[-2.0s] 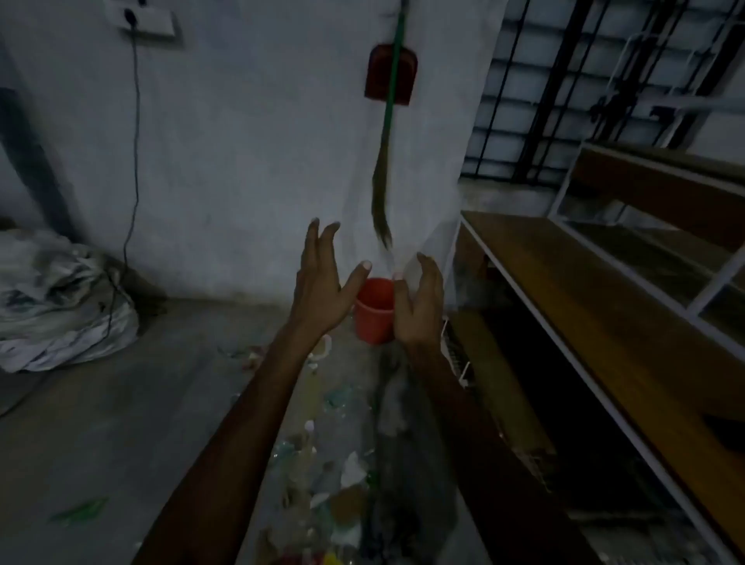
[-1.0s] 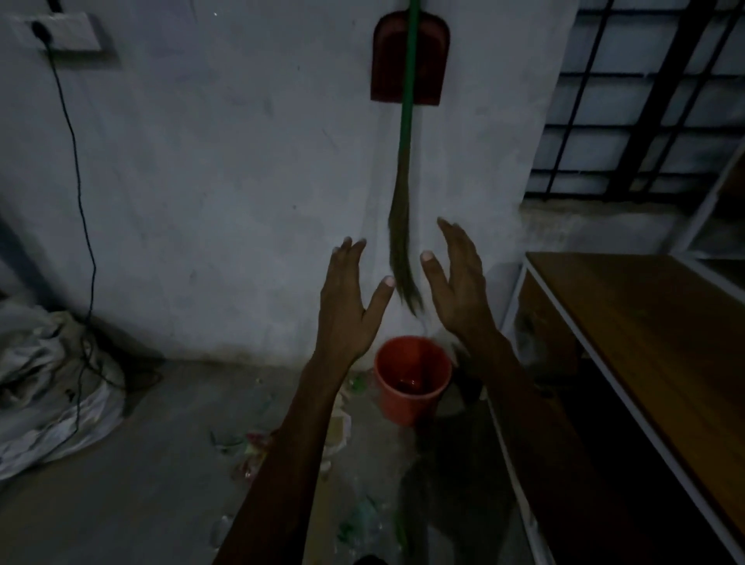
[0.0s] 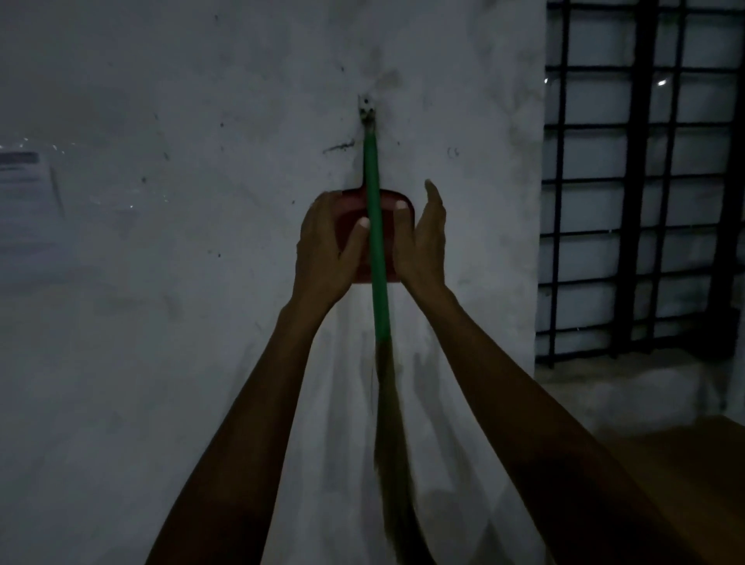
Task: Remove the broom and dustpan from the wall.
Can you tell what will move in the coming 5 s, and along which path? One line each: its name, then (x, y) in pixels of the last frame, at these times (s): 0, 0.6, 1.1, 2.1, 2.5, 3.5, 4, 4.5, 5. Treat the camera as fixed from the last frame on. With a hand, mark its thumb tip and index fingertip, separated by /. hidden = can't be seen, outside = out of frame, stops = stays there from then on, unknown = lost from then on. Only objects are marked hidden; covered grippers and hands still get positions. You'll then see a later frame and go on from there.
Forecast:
grass broom with green handle: (383, 340) (383, 340) (383, 340) (380, 311) (387, 337) (409, 303) (407, 302) (406, 289) (424, 343)
red plastic dustpan: (372, 235) (372, 235) (372, 235) (365, 237) (375, 240) (369, 242) (370, 238) (371, 225) (386, 273)
left hand: (362, 220)/(348, 195) (375, 145)/(357, 133) (356, 119)/(358, 133) (377, 135)/(374, 143) (386, 153)/(379, 157) (361, 128)/(358, 140) (368, 127)/(366, 132) (363, 113)/(362, 121) (379, 171)/(378, 188)
right hand: (403, 202)/(430, 183) (394, 134)/(397, 128) (380, 108)/(381, 136) (395, 132)/(391, 148) (391, 178)/(385, 183) (379, 130)/(384, 131) (370, 132)/(380, 128) (375, 114)/(381, 111) (401, 169)/(409, 162)

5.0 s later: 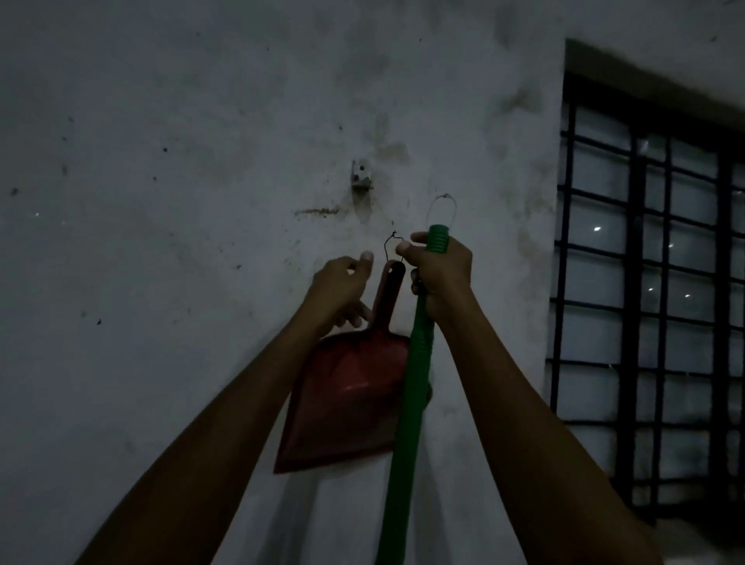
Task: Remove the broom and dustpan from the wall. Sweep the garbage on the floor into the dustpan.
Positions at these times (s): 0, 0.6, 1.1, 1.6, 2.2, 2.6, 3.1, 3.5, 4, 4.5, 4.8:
grass broom with green handle: (395, 530) outside outside outside hidden hidden hidden hidden hidden hidden hidden
red plastic dustpan: (352, 394) outside outside outside outside outside outside outside outside outside outside
left hand: (369, 249)/(361, 270) (492, 456)/(490, 537) outside outside outside unknown
right hand: (398, 251)/(410, 245) (516, 404)/(511, 445) outside outside unknown

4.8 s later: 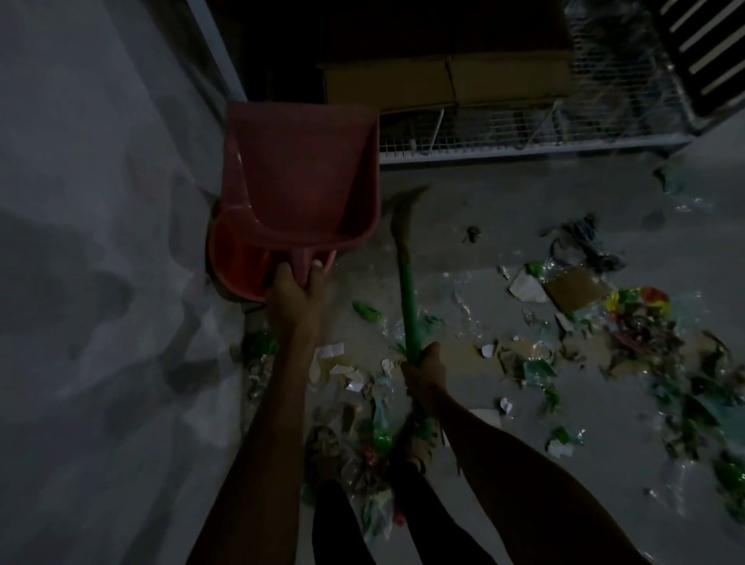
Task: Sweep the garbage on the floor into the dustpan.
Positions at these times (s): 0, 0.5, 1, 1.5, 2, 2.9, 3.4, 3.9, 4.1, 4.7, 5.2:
grass broom with green handle: (405, 274) (390, 277) (359, 303) (384, 287) (405, 304) (432, 312) (439, 303) (383, 341) (413, 332) (410, 389) (397, 431)
red plastic dustpan: (302, 176) (301, 235) (298, 265) (296, 262) (319, 272) (346, 267) (351, 264) (283, 308) (271, 314) (303, 389) (293, 495)
small green plastic wrapper: (368, 311) (368, 311) (368, 311) (368, 311) (368, 311) (368, 311) (368, 311) (368, 311) (368, 311) (425, 316) (472, 320)
teal and clear plastic wrapper: (424, 330) (424, 330) (424, 330) (424, 330) (424, 330) (424, 330) (424, 330) (424, 330) (424, 330) (424, 330) (459, 360)
left hand: (315, 262)/(306, 274) (322, 281)/(311, 291) (316, 312)/(305, 316) (316, 309)/(300, 314) (328, 319)/(313, 323) (346, 316)/(327, 315) (345, 314)/(325, 308) (282, 364)/(269, 368) (275, 369)/(262, 375) (311, 446)/(300, 451) (334, 551)/(332, 558)
right hand: (403, 364)/(420, 358) (412, 338)/(417, 345) (384, 342)/(389, 351) (393, 342)/(400, 348) (413, 354)/(421, 360) (427, 350)/(431, 349) (415, 341)/(419, 347) (376, 380)/(378, 389) (401, 368)/(400, 379) (412, 434)/(418, 444) (407, 485)/(407, 483)

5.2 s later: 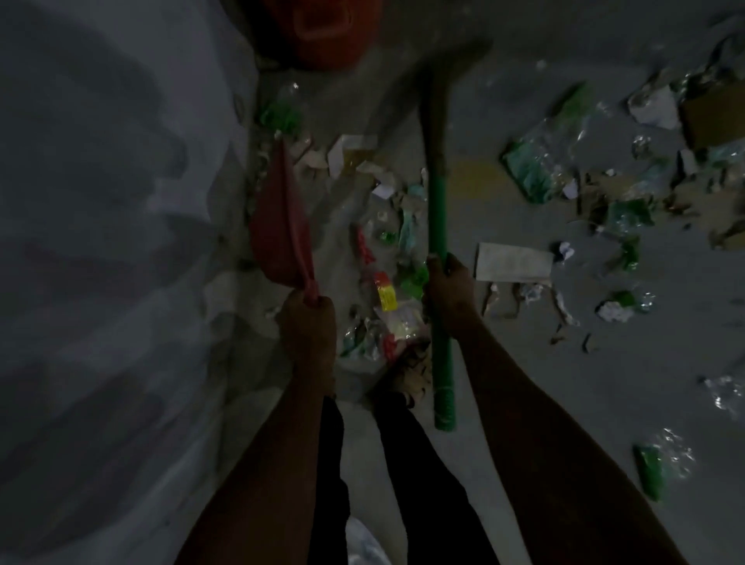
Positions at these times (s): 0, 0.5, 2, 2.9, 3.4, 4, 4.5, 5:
grass broom with green handle: (436, 186) (447, 218) (309, 293) (361, 321) (400, 347) (341, 412) (419, 395) (406, 466)
red plastic dustpan: (281, 221) (244, 248) (203, 315) (232, 351) (221, 419) (230, 459) (308, 496) (275, 564)
small green plastic wrapper: (573, 105) (590, 112) stops
teal and clear plastic wrapper: (531, 169) (553, 184) stops
red and yellow wrapper: (385, 292) (385, 292) (385, 292) (385, 292) (403, 321) (441, 424) stops
left hand: (325, 300)/(321, 308) (282, 297)/(270, 310) (233, 368)/(227, 373) (267, 401)/(261, 407) (265, 465)/(263, 469) (284, 497)/(282, 499) (364, 533)/(358, 536) outside
right hand: (434, 256)/(433, 261) (434, 279)/(439, 287) (329, 360)/(333, 366) (379, 387)/(385, 399) (410, 409)/(419, 415) (379, 457)/(392, 463) (448, 451)/(461, 460) (467, 531)/(478, 520)

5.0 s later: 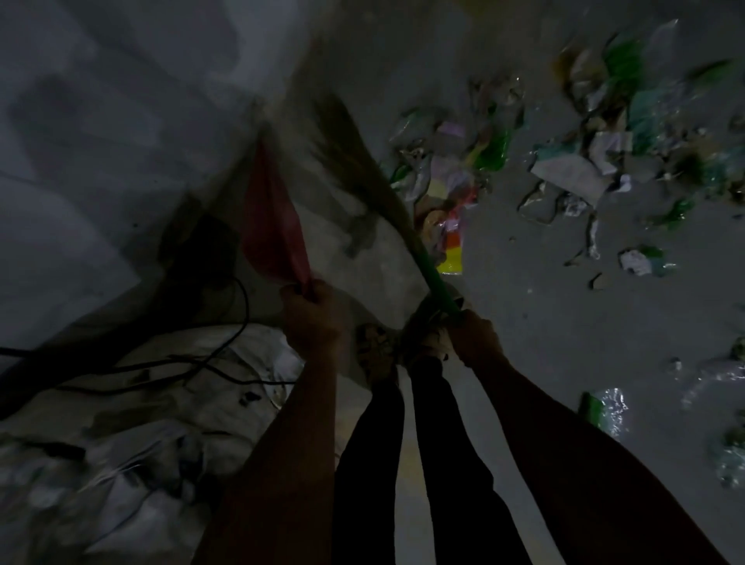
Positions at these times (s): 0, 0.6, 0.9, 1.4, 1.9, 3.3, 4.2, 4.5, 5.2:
grass broom with green handle: (414, 245) (431, 263) (457, 299) (546, 276) (574, 302) (623, 201) (598, 78) (681, 98) (660, 83)
red plastic dustpan: (272, 218) (335, 279) (339, 313) (395, 289) (432, 268) (451, 192) outside (569, 3) outside
red and yellow wrapper: (451, 250) (451, 250) (451, 250) (591, 238) hidden hidden hidden hidden hidden
crumpled green plastic wrapper: (492, 151) (568, 194) (580, 209) (672, 224) (678, 212) (678, 212) hidden hidden hidden
left hand: (311, 280)/(299, 289) (370, 336)/(355, 345) (377, 361)/(349, 368) (422, 349)/(402, 353) (448, 331)/(423, 333) (457, 264)/(435, 267) (534, 80)/(512, 93) (554, 93)/(527, 100) (528, 61)/(502, 59)
right hand: (447, 319)/(456, 325) (450, 328)/(459, 344) (475, 356)/(487, 366) (540, 348)/(542, 366) (570, 361)/(579, 373) (572, 289)/(565, 309) (576, 136)/(581, 144) (631, 145)/(629, 154) (600, 150)/(580, 170)

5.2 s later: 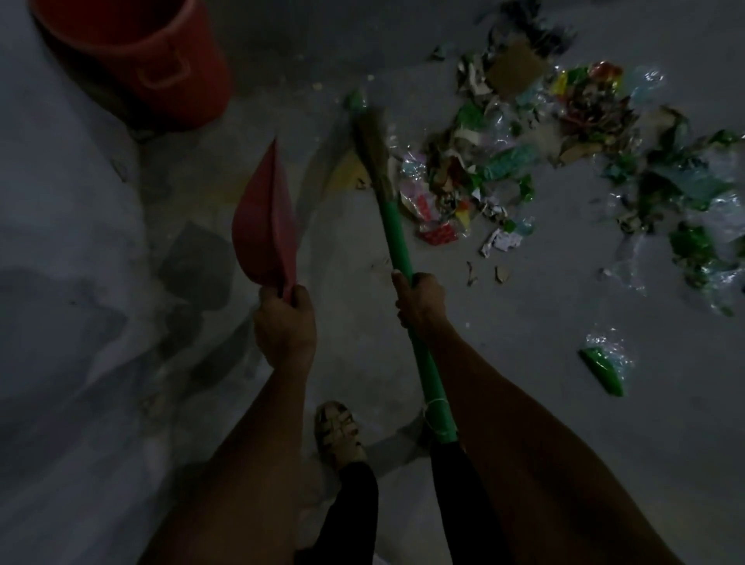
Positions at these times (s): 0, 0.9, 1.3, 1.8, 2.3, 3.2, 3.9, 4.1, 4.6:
grass broom with green handle: (389, 210) (398, 275) (428, 306) (438, 339) (569, 295) (496, 160) (327, 106) (344, 109) (397, 95)
red plastic dustpan: (264, 218) (306, 264) (346, 277) (360, 356) (437, 373) (410, 187) (253, 95) (267, 82) (279, 59)
left hand: (295, 286)/(280, 292) (337, 320)/(323, 331) (383, 325)/(368, 336) (407, 400)/(394, 410) (486, 423)/(467, 430) (443, 244)/(427, 253) (279, 150)/(266, 163) (287, 133)/(277, 145) (297, 114)/(286, 129)
right hand: (398, 271)/(401, 290) (436, 332)/(445, 351) (462, 355)/(474, 361) (477, 389)/(487, 385) (590, 349)/(596, 349) (509, 216)/(519, 231) (342, 152)/(350, 159) (355, 148)/(360, 158) (373, 154)/(391, 164)

